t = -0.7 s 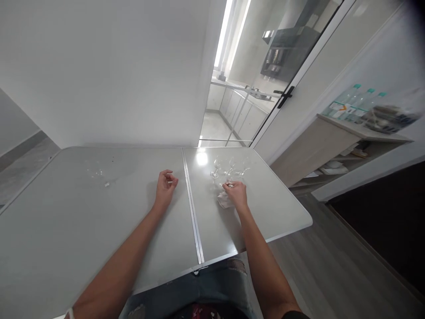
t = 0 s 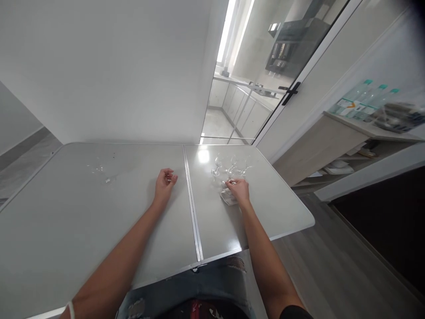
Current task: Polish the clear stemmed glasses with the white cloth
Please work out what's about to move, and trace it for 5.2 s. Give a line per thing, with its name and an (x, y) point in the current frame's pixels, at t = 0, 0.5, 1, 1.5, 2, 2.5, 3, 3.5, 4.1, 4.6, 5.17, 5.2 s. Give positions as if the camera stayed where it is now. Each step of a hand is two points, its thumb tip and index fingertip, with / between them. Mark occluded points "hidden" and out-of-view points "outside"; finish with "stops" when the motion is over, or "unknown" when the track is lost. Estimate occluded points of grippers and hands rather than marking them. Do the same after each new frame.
white cloth: (228, 196) (232, 201) (200, 203) (182, 187) (191, 183) (186, 175) (184, 175) (188, 179) (188, 180) (196, 177) (196, 184) (196, 184)
clear stemmed glass: (101, 170) (101, 170) (91, 176) (102, 173) (170, 183) (145, 173) (153, 174) (168, 178) (180, 182) (187, 181) stops
left hand: (176, 176)/(173, 173) (175, 175)/(172, 174) (115, 179)/(98, 174) (111, 175)/(102, 175) (181, 183)/(179, 185) (164, 176)/(158, 171) (162, 174)/(160, 173) (175, 181)/(168, 172) (181, 188)/(178, 175) (183, 185)/(180, 180) (182, 187)/(181, 186) (182, 187)/(181, 186)
right hand: (227, 183)/(228, 184) (227, 186)/(234, 187) (207, 194)/(206, 191) (192, 171)/(188, 175) (200, 167)/(187, 174) (203, 168)/(210, 158) (193, 181)/(195, 175) (204, 171)/(203, 174) (191, 180)/(191, 165) (197, 174)/(199, 164) (199, 173)/(193, 169) (200, 173)/(193, 169)

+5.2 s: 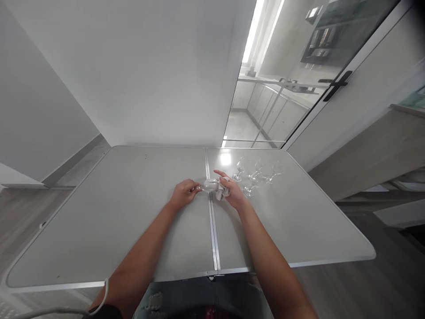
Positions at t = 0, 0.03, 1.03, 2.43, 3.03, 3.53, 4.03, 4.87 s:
white cloth: (216, 188) (216, 188) (216, 185) (217, 183) (215, 184) (223, 178) (220, 183) (209, 180)
right hand: (220, 177)/(214, 171) (221, 176)/(214, 172) (218, 180)/(213, 177) (218, 179)/(214, 175) (220, 178)/(214, 175) (236, 171)/(230, 171) (225, 174)/(221, 175) (220, 175)/(212, 176)

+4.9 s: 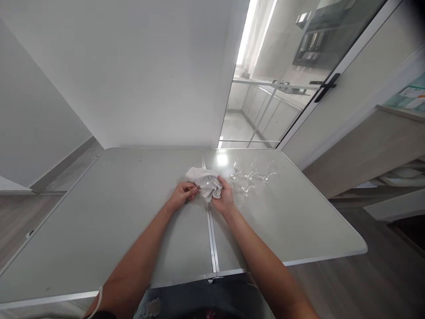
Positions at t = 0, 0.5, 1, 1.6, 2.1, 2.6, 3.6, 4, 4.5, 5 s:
white cloth: (206, 182) (205, 184) (204, 186) (208, 173) (206, 186) (204, 181) (211, 181) (204, 186) (200, 184) (197, 201)
clear stemmed glass: (205, 186) (206, 186) (204, 190) (198, 180) (202, 190) (201, 184) (202, 186) (202, 181) (199, 181) (192, 181)
left hand: (199, 189)/(199, 196) (199, 189)/(198, 195) (201, 194)/(195, 201) (193, 183)/(194, 188) (201, 194)/(198, 201) (196, 185)/(197, 189) (198, 185)/(197, 191) (201, 186)/(199, 195) (203, 190)/(198, 193) (191, 183)/(195, 174)

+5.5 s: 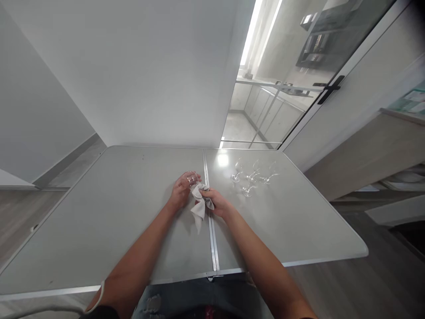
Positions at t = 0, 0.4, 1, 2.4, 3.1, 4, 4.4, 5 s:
white cloth: (201, 204) (194, 195) (197, 205) (206, 183) (204, 185) (204, 186) (202, 199) (202, 198)
left hand: (188, 180)/(194, 173) (190, 180)/(190, 170) (188, 180)/(193, 172) (200, 187)/(195, 175) (202, 186)/(199, 184) (199, 182)/(196, 181) (198, 181)/(195, 180) (203, 190)/(203, 184)
right hand: (197, 191)/(196, 194) (194, 194)/(193, 192) (194, 192)/(198, 197) (207, 180)/(205, 177) (209, 178)/(206, 179) (210, 179)/(207, 178) (204, 183)/(206, 192) (200, 191)/(200, 191)

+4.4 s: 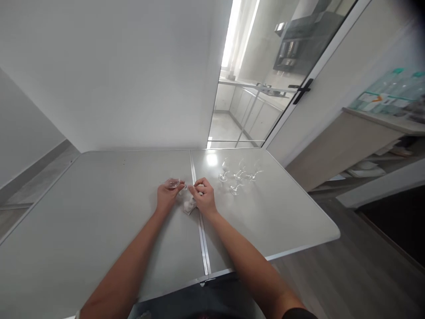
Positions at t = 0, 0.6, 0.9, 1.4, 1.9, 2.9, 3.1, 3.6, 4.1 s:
white cloth: (191, 203) (190, 202) (208, 198) (261, 208) (259, 206) (194, 221) stops
clear stemmed glass: (177, 185) (184, 187) (207, 185) (257, 185) stops
left hand: (185, 184)/(182, 183) (191, 193)/(191, 187) (178, 181)/(182, 185) (184, 182)/(181, 196) (184, 183)/(180, 196) (189, 191)/(191, 198) stops
right hand: (192, 186)/(194, 195) (189, 194)/(189, 194) (208, 185)/(206, 183) (257, 188)/(257, 192) (253, 188)/(254, 190) (172, 220)/(178, 220) stops

